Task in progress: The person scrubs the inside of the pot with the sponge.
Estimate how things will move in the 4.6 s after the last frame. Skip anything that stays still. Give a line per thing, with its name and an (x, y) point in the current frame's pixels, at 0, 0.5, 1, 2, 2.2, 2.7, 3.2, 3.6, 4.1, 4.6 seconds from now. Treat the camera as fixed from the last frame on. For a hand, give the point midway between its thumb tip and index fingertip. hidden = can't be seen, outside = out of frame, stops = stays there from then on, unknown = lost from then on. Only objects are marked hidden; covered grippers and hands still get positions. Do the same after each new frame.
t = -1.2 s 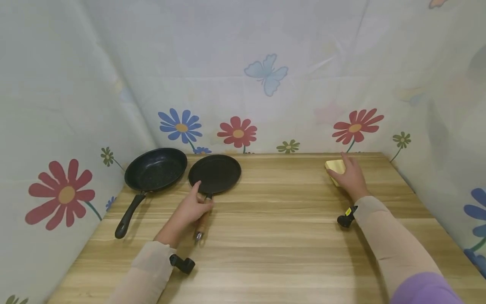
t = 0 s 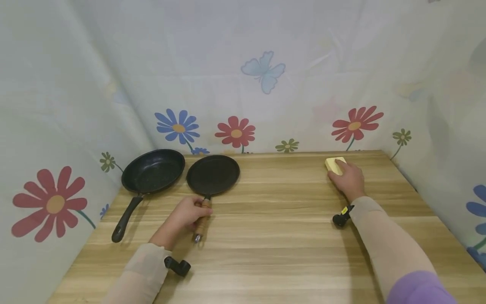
flat black pan with wooden handle: (213, 176) (216, 176) (228, 177) (252, 179) stops
yellow sponge: (336, 165) (314, 155) (295, 153) (265, 158) (259, 161) (248, 166) (247, 166) (243, 168) (239, 174) (239, 178)
left hand: (205, 207) (210, 207) (219, 210) (237, 214) stops
right hand: (326, 165) (306, 155) (288, 153) (258, 158) (253, 161) (242, 166) (239, 167) (236, 169) (233, 175) (234, 180)

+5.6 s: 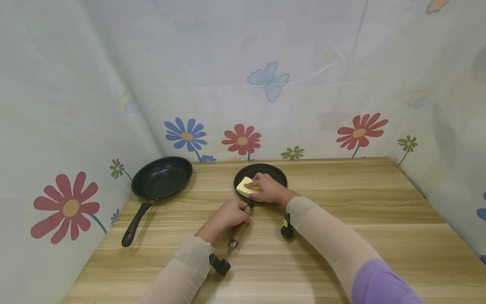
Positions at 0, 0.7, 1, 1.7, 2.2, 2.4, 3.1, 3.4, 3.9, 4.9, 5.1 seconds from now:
yellow sponge: (247, 187) (248, 187) (249, 188) (256, 189) (263, 188) (265, 188) (268, 185) (268, 183) (269, 181) (268, 176) (268, 176)
right hand: (242, 189) (244, 190) (244, 191) (251, 192) (258, 191) (260, 190) (263, 187) (264, 185) (264, 182) (264, 177) (263, 176)

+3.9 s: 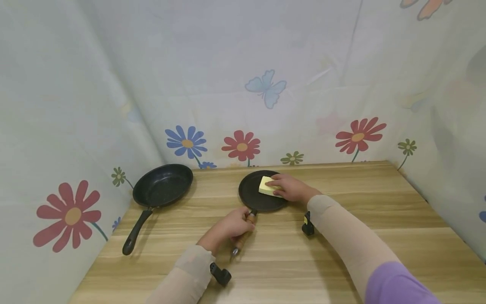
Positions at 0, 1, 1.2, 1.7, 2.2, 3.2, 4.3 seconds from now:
yellow sponge: (269, 186) (268, 181) (268, 181) (267, 180) (265, 180) (253, 183) (270, 177)
right hand: (264, 187) (264, 182) (263, 181) (262, 181) (261, 181) (249, 184) (266, 178)

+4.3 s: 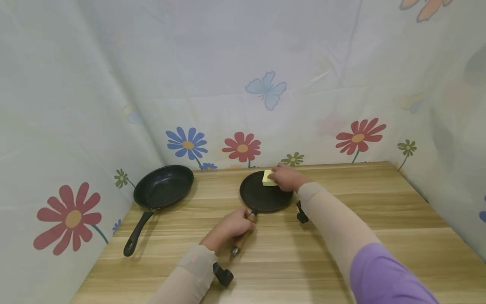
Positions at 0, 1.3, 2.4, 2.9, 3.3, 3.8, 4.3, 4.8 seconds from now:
yellow sponge: (270, 178) (288, 183) (290, 191) (287, 195) (282, 199) (272, 201) (263, 199) (255, 196)
right hand: (267, 179) (284, 182) (286, 189) (284, 194) (278, 198) (269, 200) (259, 200) (251, 196)

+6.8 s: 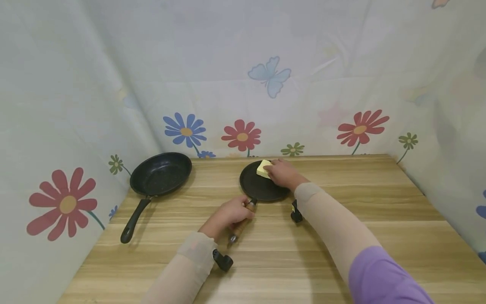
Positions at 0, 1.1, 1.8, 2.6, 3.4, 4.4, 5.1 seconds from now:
yellow sponge: (265, 169) (270, 176) (268, 181) (256, 184) (252, 183) (259, 187) (262, 188)
right hand: (261, 171) (266, 178) (263, 182) (251, 186) (248, 186) (255, 190) (257, 190)

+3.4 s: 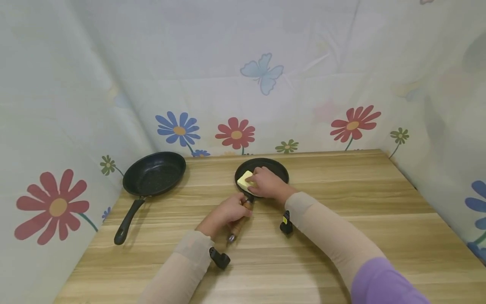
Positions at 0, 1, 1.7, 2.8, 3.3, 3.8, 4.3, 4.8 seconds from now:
yellow sponge: (247, 181) (254, 185) (257, 186) (249, 176) (251, 173) (254, 171) (259, 171) (265, 174)
right hand: (243, 184) (250, 188) (252, 188) (244, 177) (251, 172) (254, 171) (257, 171) (262, 175)

